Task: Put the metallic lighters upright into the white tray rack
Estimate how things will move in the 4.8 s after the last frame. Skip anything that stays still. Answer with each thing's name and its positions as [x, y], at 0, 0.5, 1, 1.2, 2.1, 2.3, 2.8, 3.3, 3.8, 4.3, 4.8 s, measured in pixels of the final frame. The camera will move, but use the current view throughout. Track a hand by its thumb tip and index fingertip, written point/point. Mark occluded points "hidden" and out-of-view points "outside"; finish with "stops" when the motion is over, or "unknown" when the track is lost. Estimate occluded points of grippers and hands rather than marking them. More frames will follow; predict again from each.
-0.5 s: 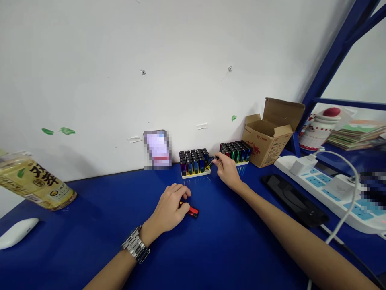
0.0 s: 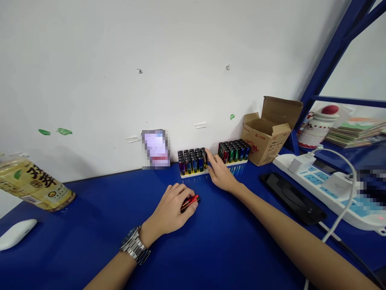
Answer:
red-gold metallic lighter: [189, 202] [181, 185] [169, 185] [169, 188] [183, 191] [183, 199] [182, 190] [211, 163] [206, 163] [208, 163] [209, 166]
left hand: [195, 201]/[194, 200] [185, 186]/[184, 183] [178, 179]/[172, 191] [178, 184]/[170, 194] [187, 192]/[187, 187] [185, 195]/[189, 196] [186, 192]/[185, 181] [183, 186]/[184, 190] [184, 188]/[186, 188] [189, 177]/[185, 161] [190, 177]/[182, 170]
right hand: [210, 166]/[206, 149] [210, 162]/[206, 155] [209, 164]/[206, 156] [210, 165]/[208, 156] [192, 188]/[191, 182] [188, 194]/[184, 189] [186, 191]/[183, 189] [213, 163]/[210, 164] [209, 168]/[208, 170] [210, 176]/[201, 157] [210, 174]/[207, 157]

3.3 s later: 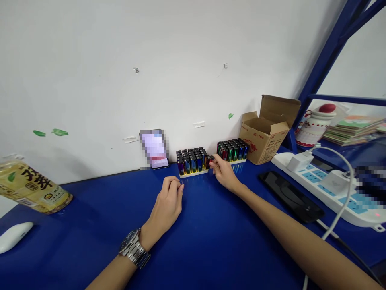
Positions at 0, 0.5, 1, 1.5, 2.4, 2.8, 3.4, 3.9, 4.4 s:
white tray rack: [194, 173] [194, 173] [195, 173] [196, 177] [196, 177] [198, 178] [203, 172] [209, 173] [208, 173]
bunch of metallic lighters: [191, 160] [191, 160] [193, 161] [194, 165] [195, 169] [197, 170] [194, 170] [197, 174] [197, 176]
left hand: [182, 186]/[182, 190] [183, 188]/[184, 188] [187, 176]/[184, 161] [189, 176]/[180, 170] [212, 163]/[210, 156] [212, 158]/[207, 157] [198, 147]/[198, 153] [192, 155]/[194, 158] [189, 159]/[192, 159]
right hand: [212, 163]/[209, 163] [207, 168]/[207, 170] [209, 175]/[200, 156] [208, 173]/[205, 156] [210, 172]/[205, 155] [210, 172]/[205, 155] [200, 171]/[209, 150] unknown

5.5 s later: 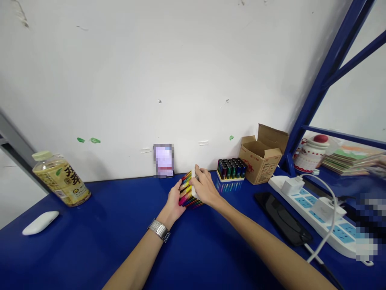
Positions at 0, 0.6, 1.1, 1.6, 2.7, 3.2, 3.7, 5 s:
white tray rack: [194, 182] [205, 188] [206, 194] [207, 199] [204, 189] [204, 189] [204, 189] [211, 190]
bunch of metallic lighters: [187, 192] [195, 191] [194, 194] [195, 195] [187, 196] [184, 199] [177, 203] [181, 199]
left hand: [184, 179]/[191, 180] [188, 178]/[191, 176] [189, 178]/[190, 175] [190, 177]/[191, 175] [167, 185]/[170, 183] [154, 191]/[159, 188] [157, 189]/[163, 185] [199, 222]/[196, 193]
right hand: [191, 179]/[193, 166] [203, 181]/[204, 168] [203, 185]/[197, 176] [195, 173]/[193, 172] [168, 183]/[172, 184] [160, 191]/[164, 186] [171, 176]/[173, 176] [212, 213]/[205, 168]

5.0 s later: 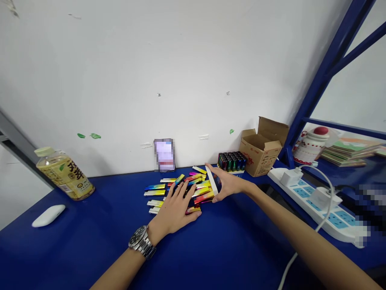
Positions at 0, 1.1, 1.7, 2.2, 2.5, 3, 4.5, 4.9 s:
white tray rack: [212, 181] [220, 177] [185, 167] [191, 182] [203, 184] [188, 191] [191, 193] [191, 193]
left hand: [200, 212]/[197, 185] [200, 213]/[199, 188] [218, 216]/[209, 189] [195, 217]/[194, 199] [193, 212]/[188, 195] [186, 201]/[183, 194] [181, 193]/[177, 193] [178, 195]/[173, 193]
right hand: [213, 204]/[205, 162] [223, 188]/[210, 162] [195, 163]/[196, 161] [200, 173]/[199, 169] [211, 172]/[208, 172] [197, 181]/[198, 181] [214, 185]/[212, 186] [213, 181]/[211, 183]

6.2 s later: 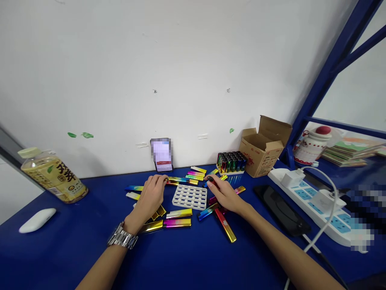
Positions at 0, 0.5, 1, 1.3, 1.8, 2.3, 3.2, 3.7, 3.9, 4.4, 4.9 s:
blue-gold metallic lighter: [173, 180] [171, 177] [170, 175] [171, 179] [168, 187] [167, 190] [165, 189] [166, 189] [165, 187] [177, 183] [179, 183]
red-gold metallic lighter: [211, 180] [214, 179] [219, 179] [220, 181] [222, 181] [220, 182] [217, 185] [215, 184] [212, 185] [198, 187] [194, 185]
left hand: [163, 183]/[169, 178] [168, 180]/[164, 178] [165, 178]/[167, 174] [174, 185]/[171, 181] [176, 183]/[171, 185] [168, 174]/[175, 187] [174, 183]/[162, 196] [173, 184]/[164, 196] [173, 181]/[165, 193] [177, 181]/[180, 179] [178, 181]/[182, 179]
right hand: [208, 182]/[206, 185] [209, 181]/[212, 186] [207, 182]/[219, 194] [218, 175]/[223, 189] [223, 171]/[225, 188] unknown

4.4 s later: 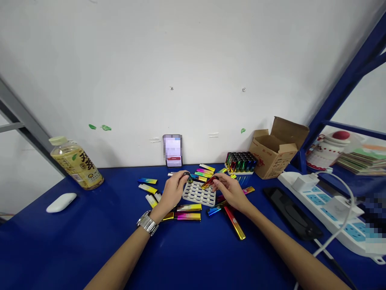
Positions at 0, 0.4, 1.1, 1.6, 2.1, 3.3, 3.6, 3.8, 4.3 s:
red-gold metallic lighter: [208, 184] [205, 182] [197, 178] [197, 178] stops
red-gold metallic lighter: hidden hidden [183, 179] [180, 179] [177, 180] [170, 180] stops
blue-gold metallic lighter: hidden hidden hidden hidden [201, 177] [220, 174] [221, 176] stops
left hand: [188, 176]/[191, 174] [189, 176]/[192, 175] [178, 177]/[184, 176] [171, 181]/[177, 175] [175, 182]/[174, 182] [178, 175]/[169, 185] [176, 178]/[168, 187] stops
right hand: [214, 181]/[211, 179] [211, 179]/[206, 176] [201, 172]/[202, 173] [200, 175]/[199, 177] [196, 168]/[195, 175] [219, 163]/[220, 170] [222, 163]/[219, 180] [221, 165]/[223, 180] [221, 166]/[223, 180]

